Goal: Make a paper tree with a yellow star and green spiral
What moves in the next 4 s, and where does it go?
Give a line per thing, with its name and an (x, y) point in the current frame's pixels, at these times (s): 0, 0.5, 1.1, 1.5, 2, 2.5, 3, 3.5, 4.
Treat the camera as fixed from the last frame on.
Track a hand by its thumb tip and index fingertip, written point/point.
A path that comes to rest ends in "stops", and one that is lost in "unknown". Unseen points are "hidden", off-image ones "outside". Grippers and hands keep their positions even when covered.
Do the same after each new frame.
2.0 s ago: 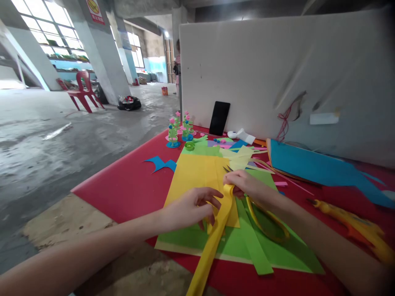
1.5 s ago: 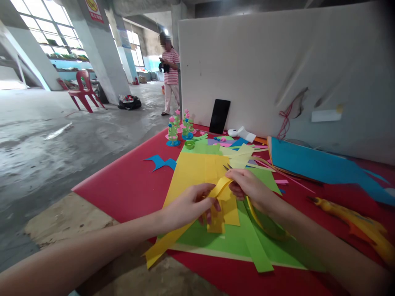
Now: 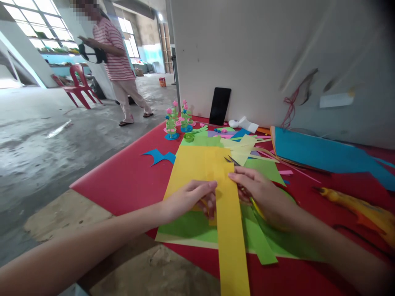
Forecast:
yellow paper strip: (224, 226) (247, 239) (243, 242) (238, 231) (232, 216) (230, 218) (229, 212) (224, 202) (222, 198)
long yellow paper strip: (235, 226) (256, 234) (251, 237) (247, 226) (239, 207) (240, 213) (237, 205) (227, 180) (226, 178)
left hand: (218, 184)/(218, 206) (224, 209)/(222, 223) (229, 215)/(227, 227) (226, 206)/(224, 221) (222, 192)/(215, 217) (230, 209)/(223, 228) (228, 204)/(225, 224) (229, 208)/(221, 225) (228, 205)/(220, 223)
right hand: (228, 173)/(235, 184) (219, 186)/(225, 201) (223, 184)/(226, 195) (221, 187)/(230, 202) (229, 177)/(231, 188) (226, 183)/(229, 191) (231, 175)/(229, 183) (228, 182)/(229, 190) (230, 181)/(229, 189)

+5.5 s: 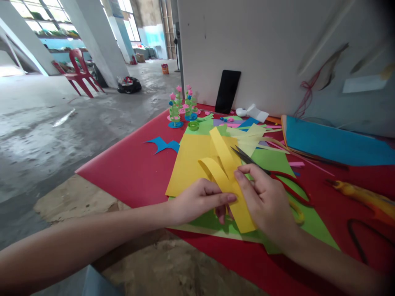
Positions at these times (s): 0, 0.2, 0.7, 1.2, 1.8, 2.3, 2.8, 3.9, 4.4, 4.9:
yellow paper strip: (221, 178) (219, 179) (211, 169) (206, 169) (195, 149) (222, 189) (231, 213) (223, 185) (229, 177) (230, 172)
long yellow paper strip: (228, 160) (235, 160) (226, 169) (240, 148) (229, 173) (237, 183) stops
left hand: (237, 199)/(230, 222) (238, 197)/(233, 224) (239, 204)/(235, 221) (235, 193)/(236, 212) (214, 153)/(218, 162) (233, 214)/(219, 238) (240, 267)/(227, 283) (229, 184)/(232, 167) (230, 185)/(229, 169) (224, 171)/(219, 158)
right hand: (236, 174)/(237, 182) (241, 170)/(240, 179) (237, 175)/(238, 182) (255, 156)/(252, 164) (232, 178)/(226, 179) (230, 170)/(237, 189) (246, 157)/(249, 168) (242, 172)/(224, 167) (235, 172)/(237, 172) (242, 178)/(245, 177)

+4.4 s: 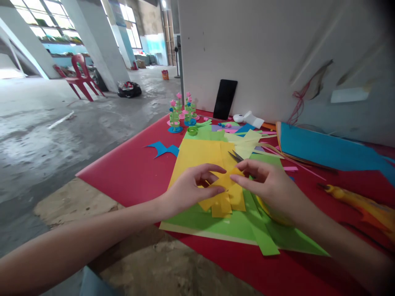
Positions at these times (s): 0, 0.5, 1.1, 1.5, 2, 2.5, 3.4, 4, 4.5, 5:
yellow paper strip: (226, 181) (227, 175) (230, 174) (232, 172) (232, 173) (231, 173) (234, 166) (231, 165) (236, 171) (210, 201)
left hand: (227, 189)/(226, 174) (221, 175)/(217, 163) (219, 173)/(215, 159) (218, 171)/(217, 161) (217, 170)/(219, 165) (217, 170)/(219, 166) (213, 163)/(214, 159) (214, 163)/(215, 159) (217, 172)/(219, 168) (229, 189)/(232, 200)
right hand: (232, 176)/(234, 176) (239, 182)/(241, 181) (237, 181)/(243, 186) (236, 180)/(247, 182) (235, 180)/(249, 184) (235, 181)/(249, 185) unknown

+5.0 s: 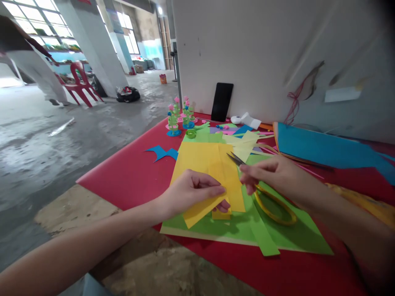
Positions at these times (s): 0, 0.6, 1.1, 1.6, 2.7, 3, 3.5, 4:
yellow paper strip: (210, 203) (211, 202) (207, 205) (212, 209) (178, 125) (178, 126) (179, 123) (212, 167)
left hand: (228, 191)/(231, 202) (228, 188)/(229, 198) (226, 188)/(224, 199) (231, 193)/(229, 205) (192, 175)/(194, 180) (192, 176)/(193, 181) (189, 165)/(180, 175) (216, 168)/(220, 174)
right hand: (240, 173)/(244, 189) (235, 179)/(237, 187) (249, 162)/(257, 181) (235, 176)/(265, 196) (175, 111)/(178, 109) (176, 112)/(178, 110) (179, 110)/(182, 111) (222, 150)/(222, 157)

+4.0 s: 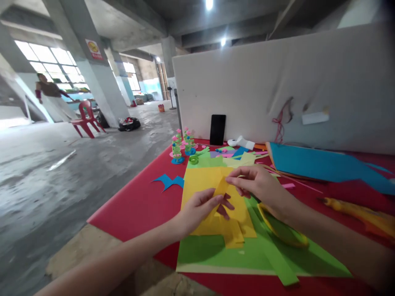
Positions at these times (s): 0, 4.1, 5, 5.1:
yellow paper strip: (220, 194) (218, 216) (233, 196) (235, 195)
short yellow paper strip: hidden (221, 219) (204, 214) (198, 207)
scissors with red and yellow handles: (259, 200) hidden (245, 172) (245, 172)
left hand: (223, 195)/(227, 200) (227, 206)/(231, 221) (221, 197)/(210, 206) (214, 190)/(209, 194)

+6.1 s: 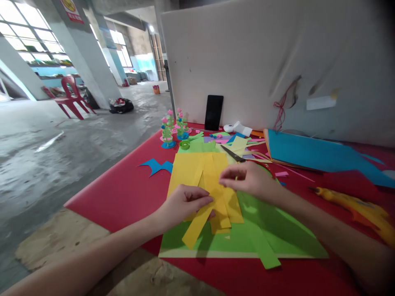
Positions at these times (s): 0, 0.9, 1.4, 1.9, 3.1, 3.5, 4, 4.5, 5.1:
yellow paper strip: (201, 219) (221, 210) (222, 211) (224, 211) (194, 173) (190, 167) (187, 166) stops
left hand: (216, 200)/(213, 213) (216, 214)/(220, 220) (217, 211)/(221, 219) (218, 213)/(221, 219) (186, 166)/(188, 167) (185, 166)/(189, 169) (174, 153)/(179, 154) (173, 153)/(178, 152) (173, 156)/(176, 154)
right hand: (219, 178)/(220, 180) (212, 132)/(213, 128) (216, 127)/(217, 124) (205, 95)/(208, 91) (197, 166)/(197, 160) (190, 166)/(193, 162) (204, 160)/(203, 164) (209, 180)/(208, 182) (208, 186)/(209, 186)

